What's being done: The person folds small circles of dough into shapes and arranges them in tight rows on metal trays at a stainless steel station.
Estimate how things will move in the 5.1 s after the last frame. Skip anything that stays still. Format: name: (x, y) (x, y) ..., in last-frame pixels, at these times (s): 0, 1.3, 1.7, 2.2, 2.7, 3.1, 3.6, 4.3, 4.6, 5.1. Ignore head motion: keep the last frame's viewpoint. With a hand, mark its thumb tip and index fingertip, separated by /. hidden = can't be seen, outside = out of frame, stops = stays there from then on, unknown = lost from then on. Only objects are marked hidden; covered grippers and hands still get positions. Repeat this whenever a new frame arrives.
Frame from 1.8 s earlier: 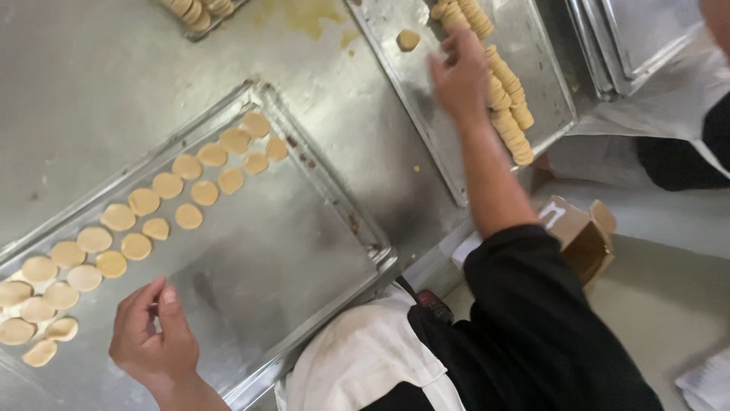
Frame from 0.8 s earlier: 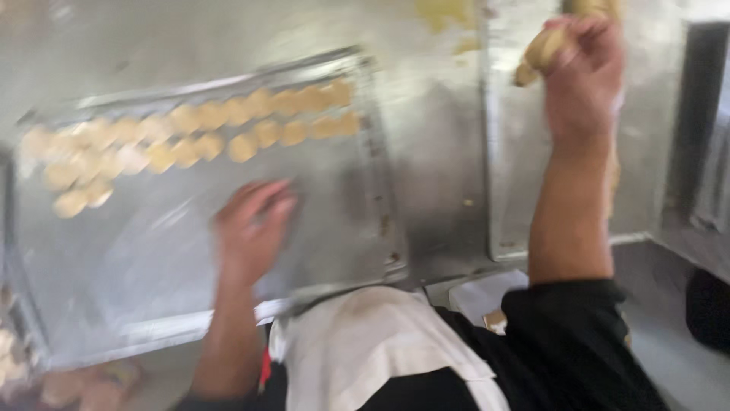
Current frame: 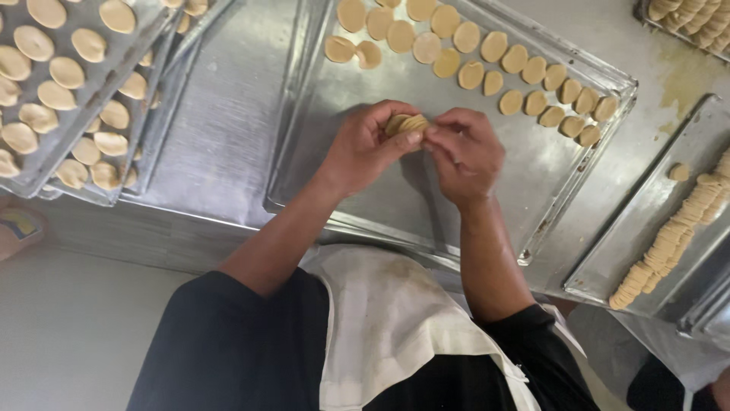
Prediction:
stack of dough rounds: (406, 126) (392, 114) (422, 124) (427, 125) (430, 119) (434, 124) (442, 139) hidden hidden hidden
stack of dough rounds: hidden hidden hidden hidden hidden hidden hidden (698, 196) (669, 191) (644, 168)
left hand: (414, 138)/(419, 120) (396, 116)/(402, 101) (416, 122)/(430, 107) (426, 131)/(438, 114) (422, 123)/(428, 119) (425, 116)/(433, 120) (443, 139)/(455, 122) (436, 135)/(441, 122) (440, 136)/(442, 123) (468, 159)/(475, 137)
right hand: (427, 140)/(433, 131) (427, 126)/(439, 120) (441, 128)/(450, 110) (438, 138)/(447, 130) (444, 131)/(455, 118) (471, 132)/(481, 126) (472, 139)/(484, 123) (670, 188)/(691, 193) (662, 194)/(670, 193) (631, 180)/(642, 167)

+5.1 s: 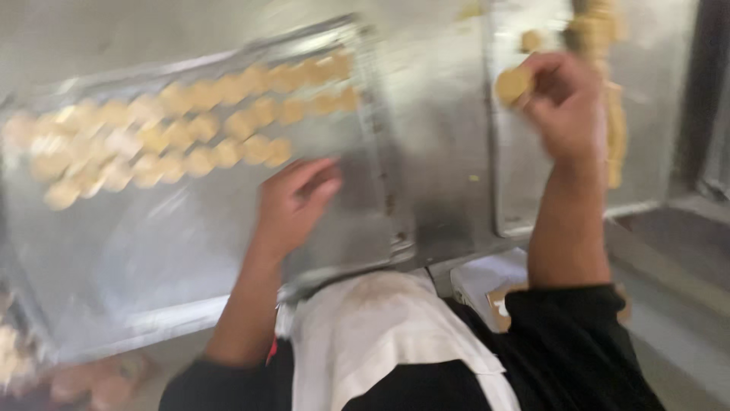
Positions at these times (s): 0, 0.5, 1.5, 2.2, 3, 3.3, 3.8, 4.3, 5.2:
stack of dough rounds: (514, 86) (307, 172) (332, 187) (312, 162) (300, 159) (307, 148) (236, 185) (204, 170) (253, 188)
small stack of dough rounds: hidden (186, 228) (146, 263) stops
left hand: (331, 185)/(329, 161) (261, 199)/(245, 192) (333, 182)/(328, 182) (317, 167)/(313, 144) (295, 159)/(300, 142) (304, 151)/(308, 134) (235, 188)/(238, 173) (195, 172)/(208, 157) (250, 177)/(259, 180)
right hand: (518, 100)/(520, 82) (324, 180)/(322, 159) (350, 183)/(351, 184) (341, 161)/(334, 144) (381, 131)/(380, 125) (347, 161)/(343, 140) (284, 168)/(286, 157) (224, 159)/(221, 154) (265, 182)/(260, 176)

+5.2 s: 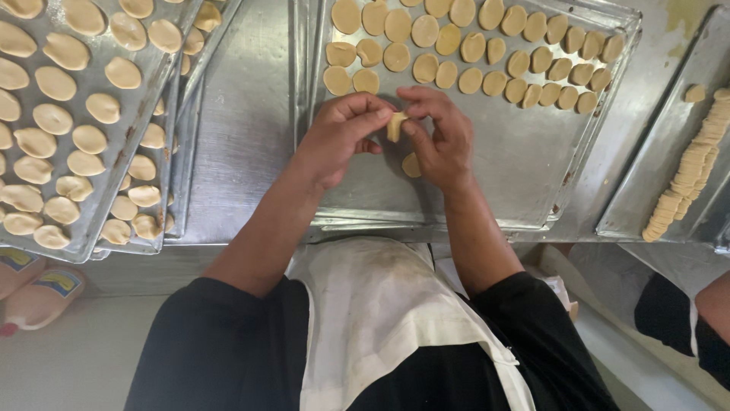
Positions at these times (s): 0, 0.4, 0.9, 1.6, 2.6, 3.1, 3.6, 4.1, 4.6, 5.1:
stack of dough rounds: (395, 126) (406, 134) (447, 118) hidden hidden hidden hidden hidden hidden hidden
small stack of dough rounds: (412, 166) (412, 166) (412, 166) (443, 156) (451, 125) (545, 92) hidden hidden hidden hidden
stack of dough rounds: hidden hidden hidden hidden hidden hidden hidden (684, 97) (550, 98) (414, 124)
left hand: (383, 113)/(389, 119) (396, 118)/(405, 126) (399, 102)/(394, 101) (411, 158)/(410, 147) (405, 119)/(407, 112) (411, 119)/(412, 110) (432, 125)/(431, 113) (418, 121)/(414, 107) (478, 142)/(472, 112) (421, 117)/(418, 112)
right hand: (402, 124)/(408, 115) (416, 132)/(420, 129) (451, 115)/(464, 102) (426, 161)/(431, 156) (428, 118)/(432, 106) (454, 112)/(464, 97) (638, 112)/(663, 104) (678, 109)/(698, 89) (562, 110)/(564, 90) (431, 124)/(432, 109)

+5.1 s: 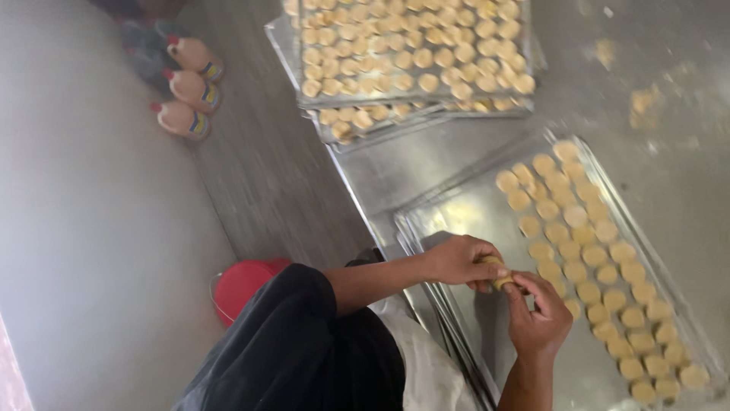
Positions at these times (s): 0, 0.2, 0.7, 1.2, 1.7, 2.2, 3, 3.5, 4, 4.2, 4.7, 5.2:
stack of dough rounds: (496, 272) (493, 259) (490, 289) (497, 307) (504, 272) (505, 285) (508, 293) (498, 294) (515, 314) (513, 312) (507, 329) (510, 296)
left hand: (505, 271)/(501, 271) (499, 271)/(500, 260) (492, 300)/(491, 300) (502, 309)/(500, 314) (508, 269)/(511, 267) (509, 283)/(510, 284) (505, 297)/(515, 296) (507, 302)/(508, 303) (517, 301)/(517, 307) (518, 304)/(517, 307) (526, 322)/(519, 326) (518, 287)/(520, 291)
right hand: (508, 281)/(518, 272) (506, 276)/(516, 273) (502, 322)/(505, 317) (506, 323)/(515, 327) (529, 307)/(544, 304) (526, 303)/(532, 303) (511, 310)/(526, 304) (525, 324)/(539, 318) (533, 340)/(542, 343) (549, 345)/(560, 344) (568, 355)/(578, 355) (515, 309)/(523, 307)

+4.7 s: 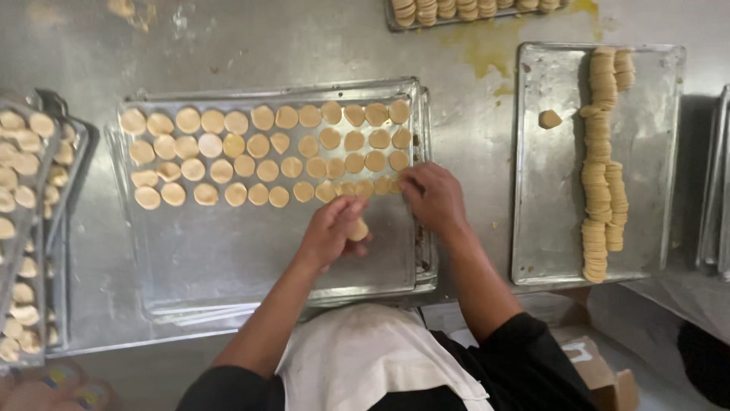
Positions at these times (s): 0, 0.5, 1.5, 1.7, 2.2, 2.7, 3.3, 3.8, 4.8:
stack of dough rounds: (357, 228) (322, 217) (242, 220) (232, 227) (256, 224) (274, 243) (318, 222) (340, 214) hidden
left hand: (355, 211)/(364, 211) (312, 209)/(326, 200) (235, 227)/(246, 212) (225, 231)/(241, 211) (249, 223)/(252, 220) (261, 232)/(271, 233) (295, 213)/(302, 214) (303, 212)/(300, 211) (309, 207)/(309, 199)
right hand: (401, 185)/(404, 177) (335, 218)/(337, 210) (244, 219)/(243, 208) (239, 232)/(235, 219) (275, 225)/(273, 210) (272, 246)/(271, 241) (329, 235)/(335, 229) (341, 221)/(342, 208) (586, 160)/(598, 148)

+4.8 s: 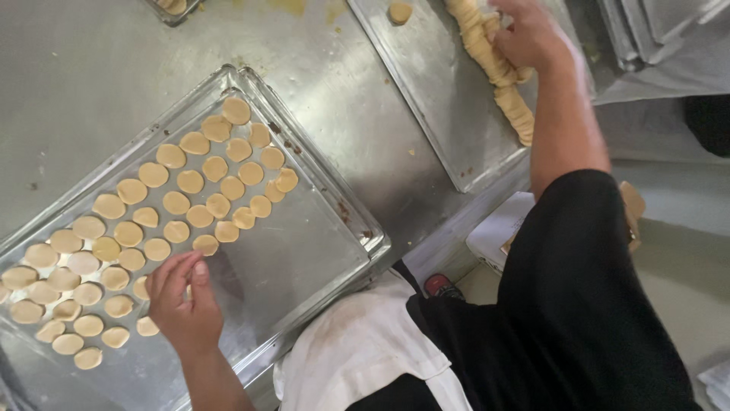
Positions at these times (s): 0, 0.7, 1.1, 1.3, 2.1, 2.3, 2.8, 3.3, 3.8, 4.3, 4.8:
stack of dough rounds: (497, 32) (386, 85) (199, 311) (198, 327) (227, 333) (232, 331) (209, 283) (206, 312) (237, 282) (252, 284) (251, 270)
left hand: (203, 264)/(201, 255) (231, 276)/(223, 257) (198, 312)/(201, 294) (200, 330)/(201, 316) (218, 322)/(236, 325) (226, 317)/(239, 325) (221, 289)/(218, 289) (214, 311)/(217, 288) (228, 283)/(235, 250) (247, 279)/(258, 268) (241, 277)/(246, 271)
right hand: (499, 34)/(508, 11) (396, 92)/(391, 71) (214, 310)/(199, 300) (214, 327)/(197, 323) (235, 328)/(214, 332) (248, 324)/(227, 327) (235, 279)/(227, 272) (239, 269)/(234, 260) (253, 286)/(235, 271) (262, 283)/(257, 283) (259, 274)/(249, 266)

